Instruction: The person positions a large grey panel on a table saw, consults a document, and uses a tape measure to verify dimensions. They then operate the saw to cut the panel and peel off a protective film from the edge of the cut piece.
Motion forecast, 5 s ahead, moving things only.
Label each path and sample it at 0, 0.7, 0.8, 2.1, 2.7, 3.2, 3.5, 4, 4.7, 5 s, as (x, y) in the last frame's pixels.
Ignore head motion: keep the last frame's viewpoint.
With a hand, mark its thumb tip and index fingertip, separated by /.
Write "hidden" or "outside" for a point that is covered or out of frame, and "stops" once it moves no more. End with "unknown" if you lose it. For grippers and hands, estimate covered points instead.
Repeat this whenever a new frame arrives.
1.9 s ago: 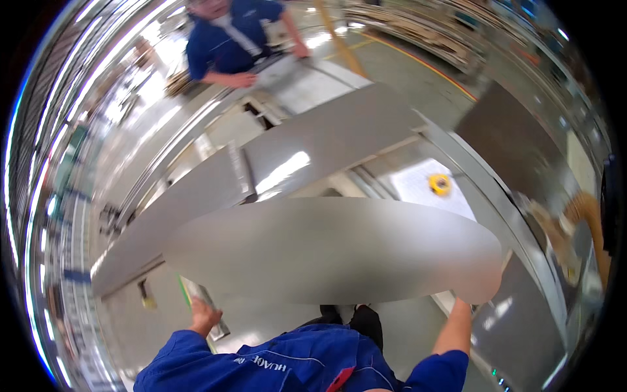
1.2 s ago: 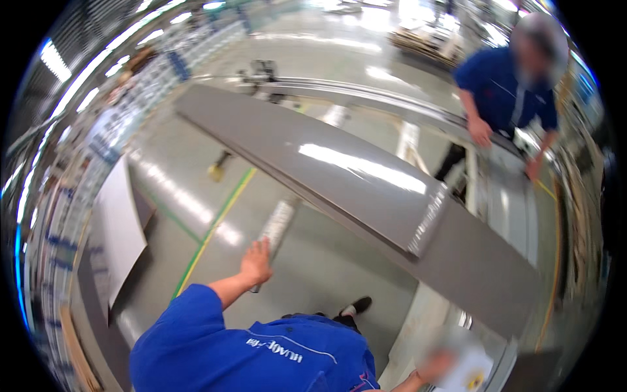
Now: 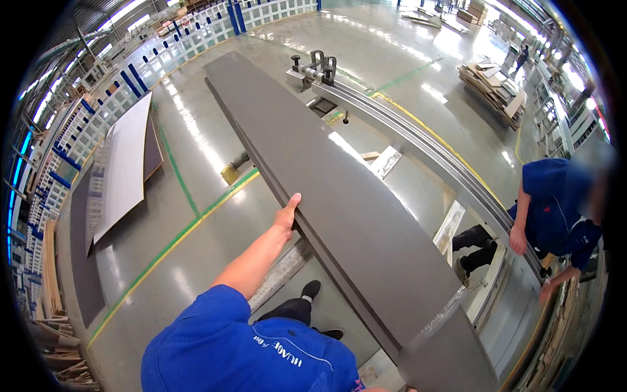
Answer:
shorter glossy grey panel: (323, 186) (364, 232) (367, 235) (338, 203) (356, 236) (335, 214) (294, 177) (290, 174) (314, 197) (323, 209)
stack of long grey panels: (441, 358) (427, 337) (433, 331) (420, 305) (422, 305) (421, 310) (420, 313) (428, 317) (409, 304) (408, 307)
sliding saw carriage with aluminium fence: (436, 157) (436, 157) (436, 157) (467, 186) (492, 216) (459, 170) (426, 155) (424, 153) (445, 165) (452, 176)
left hand: (299, 193)/(305, 204) (271, 184)/(280, 190) (264, 174)/(274, 182) (397, 226)/(405, 208) (394, 220)/(404, 205) (402, 244)/(406, 228) (391, 243)/(398, 219) (395, 244)/(400, 221) (388, 237)/(397, 217) (384, 231)/(391, 215)
right hand: (436, 377)/(434, 364) (433, 386)/(428, 373) (426, 380)/(420, 369) outside outside outside (348, 384)/(353, 386) (352, 347)/(359, 343) (345, 375)/(354, 374) (328, 386)/(337, 387)

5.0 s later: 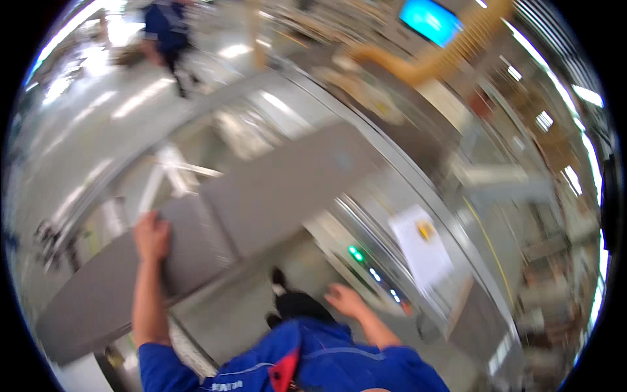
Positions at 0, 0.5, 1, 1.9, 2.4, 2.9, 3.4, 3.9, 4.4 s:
shorter glossy grey panel: (127, 279) (178, 221) stops
stack of long grey panels: (255, 211) (252, 180) stops
white paper document: (421, 247) (421, 247) (421, 247) (419, 244) (417, 238) (420, 245) (415, 241) (415, 238) (413, 236)
yellow tape measure: (425, 230) (425, 230) (422, 222) (449, 289) (454, 251) (464, 260) (450, 232) (445, 230) (434, 228)
sliding saw carriage with aluminium fence: (157, 137) (191, 101) stops
left hand: (163, 225)/(154, 214) (163, 203)/(156, 185) (382, 258)/(394, 239) (400, 235)/(394, 233) (398, 235)/(396, 227) (412, 253)/(429, 259) (404, 251)/(420, 250) (401, 247)/(417, 238) (398, 256)/(413, 244)
right hand: (325, 299)/(331, 289) (400, 292)/(406, 289) (407, 230)/(418, 220) (440, 289)/(450, 285) (436, 260)/(446, 248) (448, 272)/(459, 259) (437, 241)/(441, 230) (432, 238)/(434, 228) (426, 239)/(429, 221)

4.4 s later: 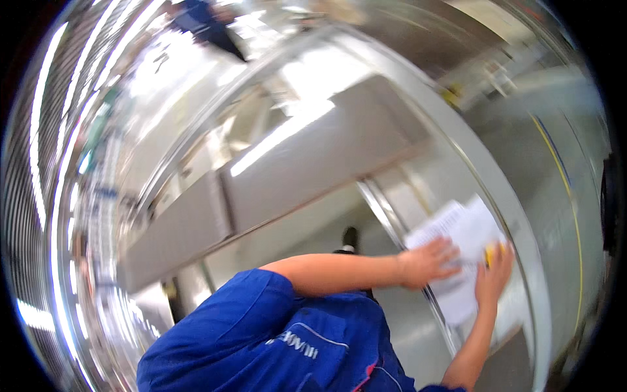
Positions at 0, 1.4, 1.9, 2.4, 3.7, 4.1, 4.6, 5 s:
shorter glossy grey panel: (176, 235) (149, 224) (139, 234) (142, 240) (152, 210) stops
stack of long grey panels: (269, 181) (260, 149) (183, 158) (199, 161) (206, 139) stops
white paper document: (458, 257) hidden hidden hidden (479, 257) stops
yellow tape measure: (493, 255) hidden hidden hidden (519, 258) stops
left hand: (428, 277)/(455, 267) (203, 206)/(190, 196) (164, 206)/(160, 205) (185, 229)/(183, 221) (140, 196)/(139, 196) (135, 194)/(136, 200) unknown
right hand: (486, 262)/(498, 238) (327, 139)/(326, 146) unknown

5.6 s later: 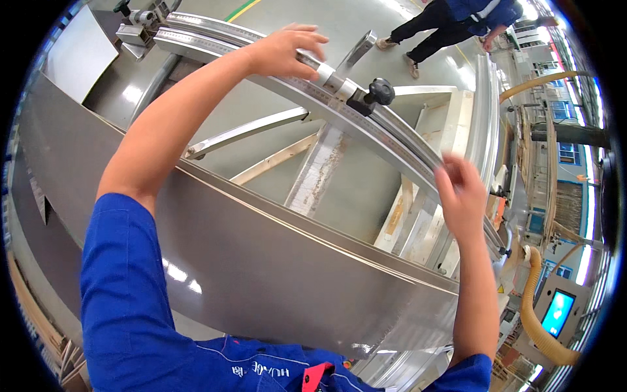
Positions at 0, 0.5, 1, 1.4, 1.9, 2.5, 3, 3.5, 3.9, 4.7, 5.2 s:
shorter glossy grey panel: (230, 265) (230, 265) (230, 265) (230, 265) (311, 300) (340, 343) (331, 369) (293, 340) (324, 369) (319, 327) (331, 353)
stack of long grey panels: (431, 318) (431, 318) (431, 318) (431, 318) (420, 337) (410, 325) (390, 350) (396, 383) outside stops
metal flip stop with black knob: (348, 88) (344, 87) (345, 87) (328, 77) (363, 91) stops
left hand: (319, 77)/(326, 60) (308, 82)/(315, 65) (307, 81)/(316, 65) (290, 76)/(298, 63) (295, 228)/(289, 192) (314, 237)/(289, 209) (325, 270)/(307, 241) (333, 280)/(307, 246) (335, 283)/(309, 251) (102, 235)/(91, 230) (79, 212)/(92, 203)
right hand: (440, 175)/(445, 161) (373, 99)/(375, 73) (372, 101)/(379, 80) (352, 89)/(361, 90) (437, 294)/(460, 290) (399, 335)/(391, 320) (383, 355)/(373, 342) (355, 375)/(340, 361) (340, 365)/(324, 358) (352, 374)/(346, 368) (362, 389)/(358, 383)

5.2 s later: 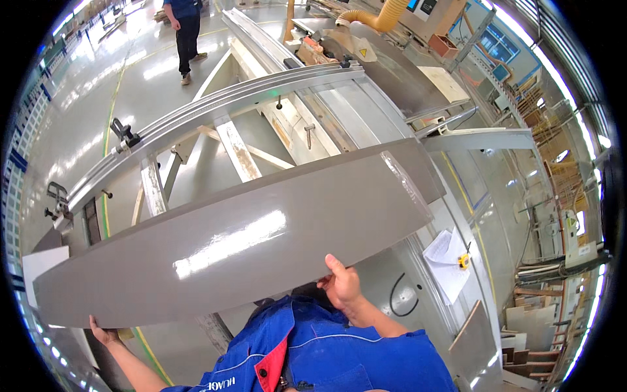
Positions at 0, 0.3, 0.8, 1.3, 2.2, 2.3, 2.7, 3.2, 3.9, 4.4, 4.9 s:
shorter glossy grey panel: (250, 250) (255, 211) (242, 143) (262, 133) (258, 134) (257, 133) (267, 133) (275, 132) (242, 128) (251, 126) (311, 101)
stack of long grey panels: (421, 171) (421, 171) (421, 171) (421, 171) (241, 252) (245, 253) (288, 233) stops
metal flip stop with black knob: (125, 135) (125, 135) (125, 135) (125, 135) (125, 135) (125, 135) (125, 135) (122, 138) (123, 148) stops
sliding saw carriage with aluminium fence: (216, 101) (216, 101) (216, 101) (216, 101) (216, 101) (216, 101) (216, 101) (216, 101) (216, 101) (216, 101) (257, 85)
left hand: (90, 314)/(95, 306) (92, 293)/(95, 284) (271, 153)/(271, 152) (223, 164)/(223, 165) (235, 190)/(220, 205) (236, 192)/(220, 206) (176, 161)/(170, 165) (109, 122)/(113, 125) (144, 181)/(136, 187) (144, 181)/(140, 187) (244, 162)/(233, 149)
right hand: (330, 255)/(322, 255) (378, 182)/(369, 186) (306, 132)/(294, 136) (357, 105)/(350, 106) (315, 127)/(309, 130) (316, 126)/(310, 129) (320, 127)/(315, 130) (316, 128)/(314, 135) (315, 129)/(308, 133) (308, 131)/(302, 139) (289, 133)/(291, 145)

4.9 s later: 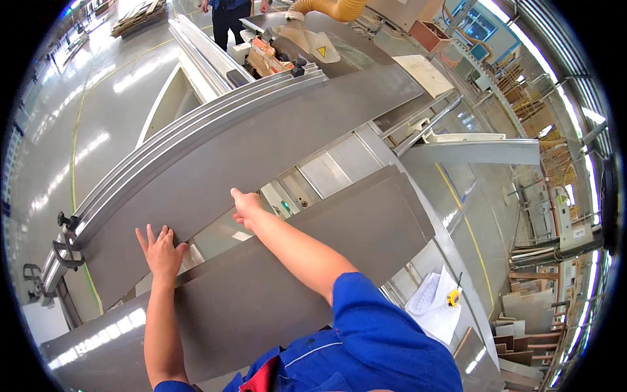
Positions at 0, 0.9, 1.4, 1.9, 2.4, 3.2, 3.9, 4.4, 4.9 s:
shorter glossy grey panel: (245, 152) (259, 143) (257, 143) (251, 149) (229, 156) (209, 145) (217, 142) (217, 141) (208, 176)
white paper document: (434, 306) (434, 306) (434, 306) (434, 306) (434, 306) (434, 299) (424, 285) stops
yellow tape measure: (454, 297) (454, 297) (454, 297) (454, 297) (454, 297) (454, 297) (454, 297) (444, 279) (429, 259)
sliding saw carriage with aluminium fence: (181, 132) (192, 126) (188, 124) (183, 131) (175, 132) (172, 123) (177, 114) (171, 124) (163, 147)
left hand: (186, 246)/(171, 232) (187, 241)/(172, 260) (183, 236)/(175, 256) (183, 235)/(177, 254) (185, 234)/(178, 253) (182, 231)/(177, 238) (181, 236)/(170, 242) (186, 240)/(173, 248) (199, 245)/(183, 252)
right hand: (230, 191)/(238, 199) (253, 184)/(253, 170) (252, 189)/(255, 171) (252, 191)/(259, 166) (252, 186)/(257, 169) (410, 291)/(417, 286) (455, 292)/(459, 292) (431, 277)/(443, 268) (424, 254)/(422, 245)

